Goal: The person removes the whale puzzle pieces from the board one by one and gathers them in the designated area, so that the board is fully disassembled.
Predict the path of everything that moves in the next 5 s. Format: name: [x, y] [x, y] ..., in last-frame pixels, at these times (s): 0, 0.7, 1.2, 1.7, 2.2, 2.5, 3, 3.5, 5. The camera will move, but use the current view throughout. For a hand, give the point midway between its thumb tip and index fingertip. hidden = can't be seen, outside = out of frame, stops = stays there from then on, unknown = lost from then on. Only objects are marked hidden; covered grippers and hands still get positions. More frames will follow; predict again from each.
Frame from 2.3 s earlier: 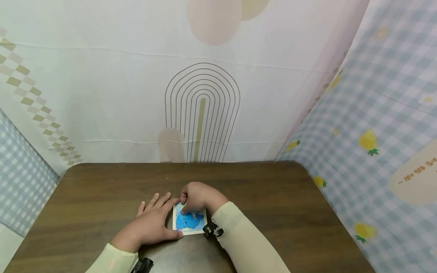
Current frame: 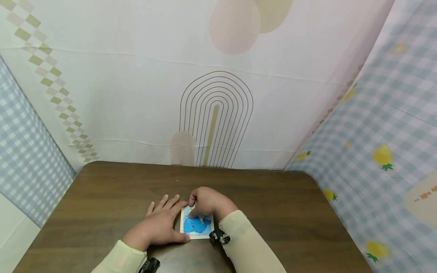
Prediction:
light blue corner puzzle piece: [188, 211] [188, 211] [188, 211] [188, 211] [188, 211] [189, 211] [188, 210] [186, 210] [235, 191]
right hand: [193, 212] [193, 212] [193, 212] [191, 211] [192, 211] [193, 211] [192, 210] [189, 207] [238, 186]

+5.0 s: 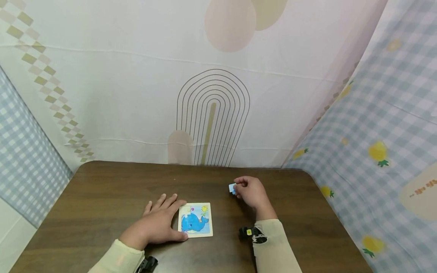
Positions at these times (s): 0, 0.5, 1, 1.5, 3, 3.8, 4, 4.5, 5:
right hand: [236, 184] [237, 187] [238, 188] [238, 189] [208, 196] [197, 212] [195, 211] [192, 209] [192, 208]

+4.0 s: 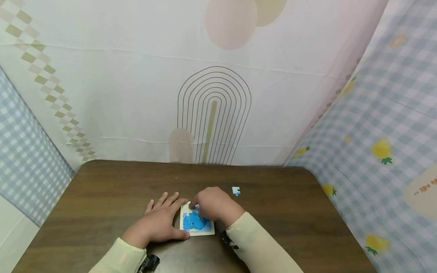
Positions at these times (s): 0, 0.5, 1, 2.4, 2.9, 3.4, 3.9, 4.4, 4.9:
blue edge puzzle piece with purple dot: [195, 208] [194, 207] [192, 206] hidden [196, 212] [207, 200] [225, 191] [241, 185] [251, 185]
right hand: [197, 210] [193, 208] [193, 206] [188, 210] [197, 211] [208, 199] [228, 188] [244, 181] [254, 181]

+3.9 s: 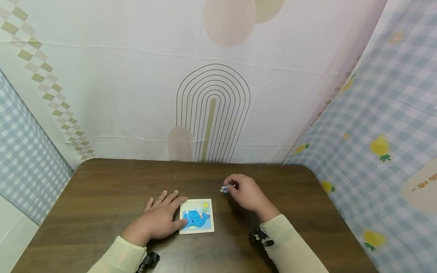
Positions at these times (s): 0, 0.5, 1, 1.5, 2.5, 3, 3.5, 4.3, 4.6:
blue edge puzzle piece with purple dot: [225, 189] [240, 183] [250, 183] [251, 186] stops
right hand: [228, 186] [243, 179] [254, 179] [254, 183] [254, 182] [247, 178] [221, 190] [205, 207] [204, 209]

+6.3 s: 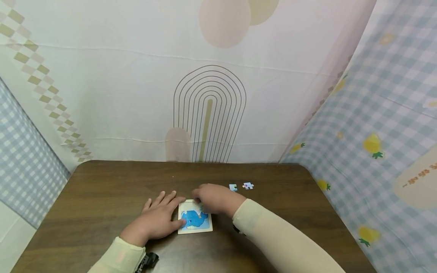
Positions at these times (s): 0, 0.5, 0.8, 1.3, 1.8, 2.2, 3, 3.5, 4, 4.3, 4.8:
corner puzzle piece with yellow sun: [203, 205] [205, 205] [206, 200] [215, 193] [224, 187] [235, 180] [260, 177] [260, 183] stops
right hand: [202, 205] [202, 208] [203, 201] [213, 189] [225, 186] [236, 177] [261, 173] [262, 180] stops

